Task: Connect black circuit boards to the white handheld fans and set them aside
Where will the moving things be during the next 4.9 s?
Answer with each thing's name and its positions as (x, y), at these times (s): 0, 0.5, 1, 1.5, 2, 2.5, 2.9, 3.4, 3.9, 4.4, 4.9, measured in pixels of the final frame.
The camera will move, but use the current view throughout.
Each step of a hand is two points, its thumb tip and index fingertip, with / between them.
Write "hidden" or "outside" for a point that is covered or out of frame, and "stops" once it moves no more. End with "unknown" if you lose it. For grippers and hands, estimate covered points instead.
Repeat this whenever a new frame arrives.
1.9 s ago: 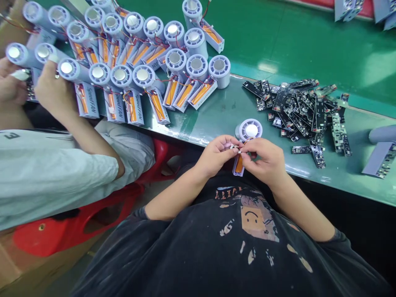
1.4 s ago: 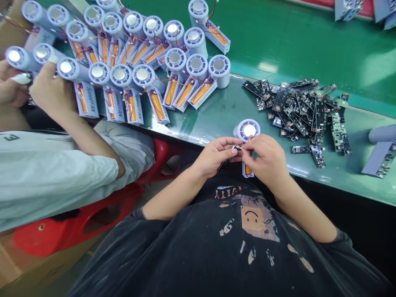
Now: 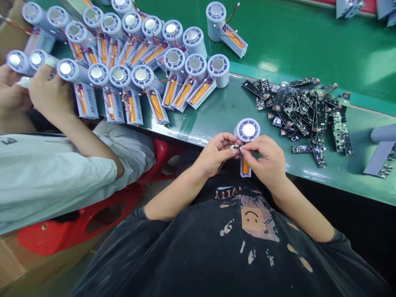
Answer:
black circuit board: (231, 151) (236, 147) (237, 147) (238, 147) (238, 150) (240, 149) (237, 152) (232, 158) stops
left hand: (242, 152)/(235, 142) (242, 147)/(238, 143) (244, 151)/(240, 145) (243, 147)/(238, 143) (242, 153)/(241, 152) (243, 150)/(241, 152) (245, 154)/(242, 145) (243, 146)/(241, 146) (244, 148)/(241, 147) (243, 151)/(240, 150) (243, 146)/(236, 144)
right hand: (244, 149)/(241, 152) (247, 146)/(243, 153) (244, 146)/(242, 152) (252, 146)/(252, 145) (242, 149)/(241, 155) (245, 150)/(244, 153) (248, 148)/(247, 153) (246, 149)/(246, 158) (246, 150)/(250, 160) (244, 150)/(248, 159) (239, 160)/(247, 162)

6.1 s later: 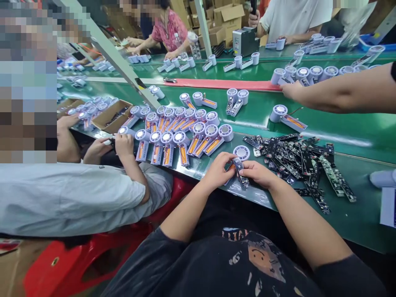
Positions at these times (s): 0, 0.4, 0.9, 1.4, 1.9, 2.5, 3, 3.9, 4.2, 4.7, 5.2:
white handheld fan: (241, 160) (239, 156) (235, 157) (234, 158) (234, 161) (238, 166) (237, 172) stops
black circuit board: (241, 172) (242, 174) (249, 174) (251, 173) (241, 172) (250, 170) (252, 181) stops
left hand: (233, 169)/(239, 159) (234, 166)/(239, 161) (233, 167)/(237, 165) (231, 167)/(232, 168) (229, 169)/(230, 171) (230, 166)/(238, 149) (238, 177)/(240, 163) (241, 179)/(242, 163) stops
right hand: (236, 174)/(239, 175) (234, 172)/(244, 174) (239, 170)/(246, 172) (241, 170)/(249, 172) (235, 172)/(243, 175) (244, 169)/(250, 173) (247, 180)/(254, 184) (253, 180)/(251, 169) (252, 181)/(250, 173) (252, 181)/(250, 177) (249, 179)/(247, 177)

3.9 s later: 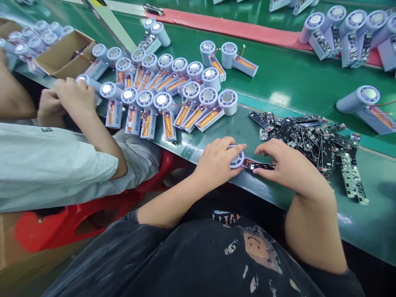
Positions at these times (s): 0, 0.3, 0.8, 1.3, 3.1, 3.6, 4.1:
white handheld fan: (240, 161) (242, 162) (243, 162) (243, 162) hidden hidden outside
black circuit board: (259, 167) (254, 168) (247, 166) (250, 166) hidden hidden hidden
white handheld fan: (366, 104) (366, 104) (366, 104) (366, 104) (395, 87) (292, 68) (296, 67)
left hand: (240, 165)/(244, 147) (240, 164)/(244, 147) (240, 165)/(245, 148) (242, 165)/(245, 148) (232, 163)/(240, 156) (241, 168)/(242, 156) (240, 166)/(242, 155)
right hand: (254, 169)/(254, 155) (253, 170)/(252, 160) (253, 170)/(251, 165) (249, 167)/(248, 164) (394, 87)/outside (286, 82)/(290, 78) (282, 77)/(291, 74)

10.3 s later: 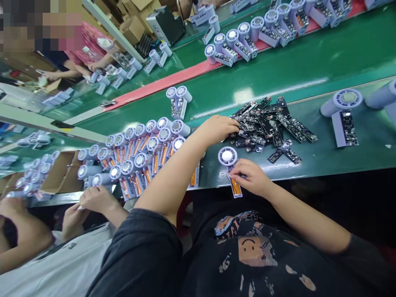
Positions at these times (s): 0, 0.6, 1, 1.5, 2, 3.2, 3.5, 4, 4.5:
black circuit board: (238, 126) (212, 178) (211, 180) (215, 176) (217, 179) stops
left hand: (227, 132)/(236, 134) (215, 181)/(217, 170) (212, 183)/(218, 173) (212, 182)/(219, 172) (216, 183)/(222, 173) (219, 182)/(218, 172) (219, 182)/(219, 172) (219, 181)/(215, 171) (219, 183)/(219, 176)
right hand: (230, 174)/(229, 178) (226, 173)/(223, 176) (220, 176)/(223, 181) (221, 175)/(227, 182) (223, 175)/(227, 182) (236, 166)/(230, 165) (234, 166)/(232, 158) (237, 178)/(230, 183) (239, 174)/(232, 177)

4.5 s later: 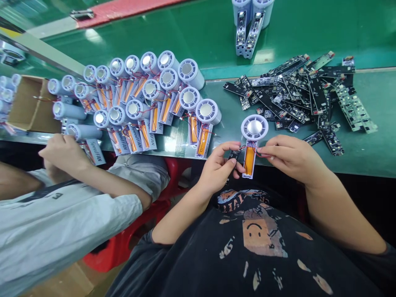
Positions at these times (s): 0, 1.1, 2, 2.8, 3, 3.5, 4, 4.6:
black circuit board: (234, 156) (238, 155) (238, 150) (240, 151) (240, 152) (242, 155) (243, 157) (243, 161)
left hand: (236, 159)/(238, 151) (244, 156)/(247, 158) (242, 155)/(242, 159) (242, 157)/(242, 158) (241, 157)/(242, 158) (243, 156)/(241, 148) (244, 157)/(244, 151) (247, 164)/(249, 156)
right hand: (265, 155)/(255, 156) (251, 160)/(249, 152) (245, 157)/(244, 156) (244, 156)/(242, 157) (244, 155)/(241, 157) (251, 148)/(252, 156) (250, 149)/(249, 155) (250, 152)/(258, 142)

